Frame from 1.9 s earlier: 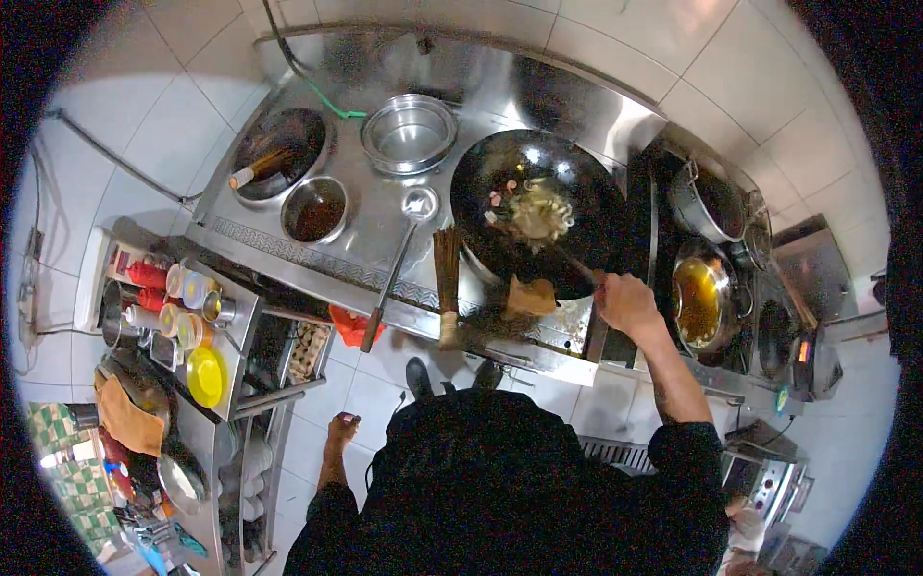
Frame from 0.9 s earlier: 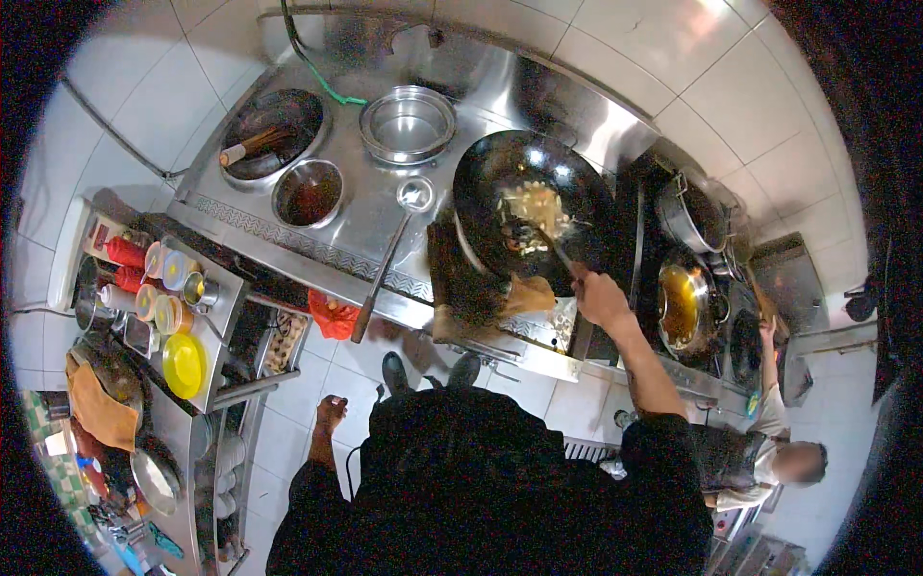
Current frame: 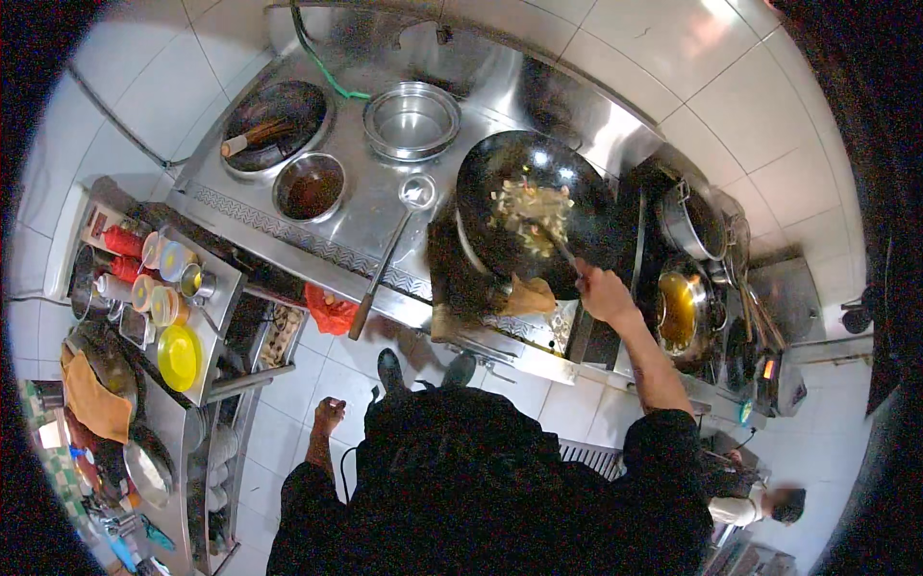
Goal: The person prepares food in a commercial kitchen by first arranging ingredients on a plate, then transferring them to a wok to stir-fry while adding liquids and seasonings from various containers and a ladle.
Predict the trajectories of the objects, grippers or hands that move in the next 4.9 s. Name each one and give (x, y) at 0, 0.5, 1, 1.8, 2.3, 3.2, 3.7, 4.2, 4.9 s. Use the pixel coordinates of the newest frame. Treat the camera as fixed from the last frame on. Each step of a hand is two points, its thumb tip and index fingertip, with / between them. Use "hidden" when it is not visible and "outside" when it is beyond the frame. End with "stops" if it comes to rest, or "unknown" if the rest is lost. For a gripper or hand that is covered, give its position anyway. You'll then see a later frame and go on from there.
long metal wok spatula with wooden handle: (562, 251) (574, 257) (587, 254) (578, 252) (589, 261) (622, 243) (590, 252) (573, 258) (573, 258)
small metal spoon: (211, 321) (211, 321) (211, 321) (211, 321) (211, 321) (211, 321) (211, 321) (203, 319) (249, 340)
left hand: (342, 398)/(340, 401) (345, 400)/(343, 402) (345, 402)/(346, 405) (344, 398)/(343, 401) (342, 396)/(338, 404) (352, 397)/(348, 404) (319, 381)/(317, 386) (231, 323)/(242, 325) (298, 385)/(308, 387)
right hand: (590, 285)/(587, 272) (601, 285)/(598, 269) (615, 285)/(616, 270) (614, 284)/(612, 270) (630, 299)/(628, 286) (661, 288)/(651, 266) (620, 317)/(625, 290) (588, 310)/(599, 287) (280, 343)/(290, 354)

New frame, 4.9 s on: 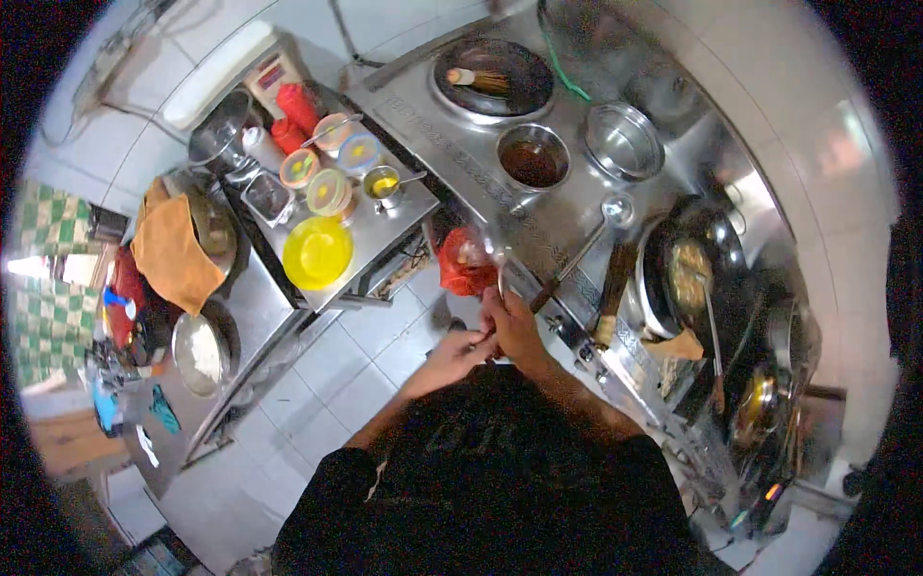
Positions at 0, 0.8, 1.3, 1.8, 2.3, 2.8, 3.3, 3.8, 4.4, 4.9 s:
small metal spoon: (500, 285) (683, 291) (733, 293) (705, 266) (724, 272) (758, 281) (834, 376) (844, 408) (834, 438) (830, 456)
left hand: (489, 342)/(492, 346) (451, 289)/(447, 260) (431, 348)/(415, 330) (417, 432)/(409, 433) (416, 376)/(418, 378) (419, 376)/(419, 375) (414, 374)/(414, 372) (412, 372)/(415, 372) (411, 375)/(414, 378) (411, 377)/(409, 380)
right hand: (493, 295)/(490, 309) (602, 321)/(592, 321) (729, 309)/(729, 308) (702, 271)/(701, 269) (721, 278)/(721, 281) (763, 291)/(763, 295) (825, 370)/(823, 363) (855, 386)/(842, 387) (859, 407)/(844, 415) (862, 413)/(847, 422)

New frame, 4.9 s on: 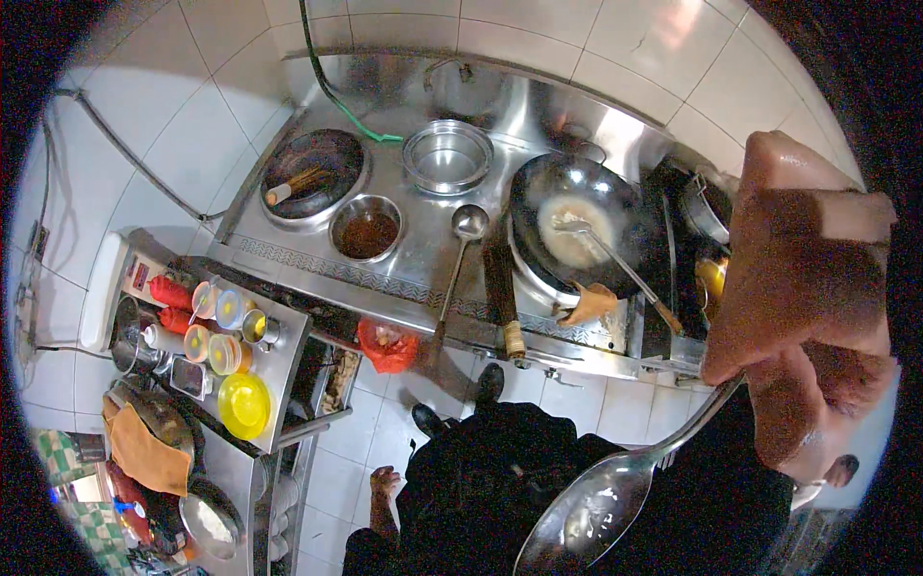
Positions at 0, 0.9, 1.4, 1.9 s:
small metal spoon: (668, 446) (650, 498) (618, 451) (575, 510)
right hand: (729, 321)/(721, 343) (722, 305)/(718, 318) (707, 309)/(706, 315) (613, 301)/(613, 301)

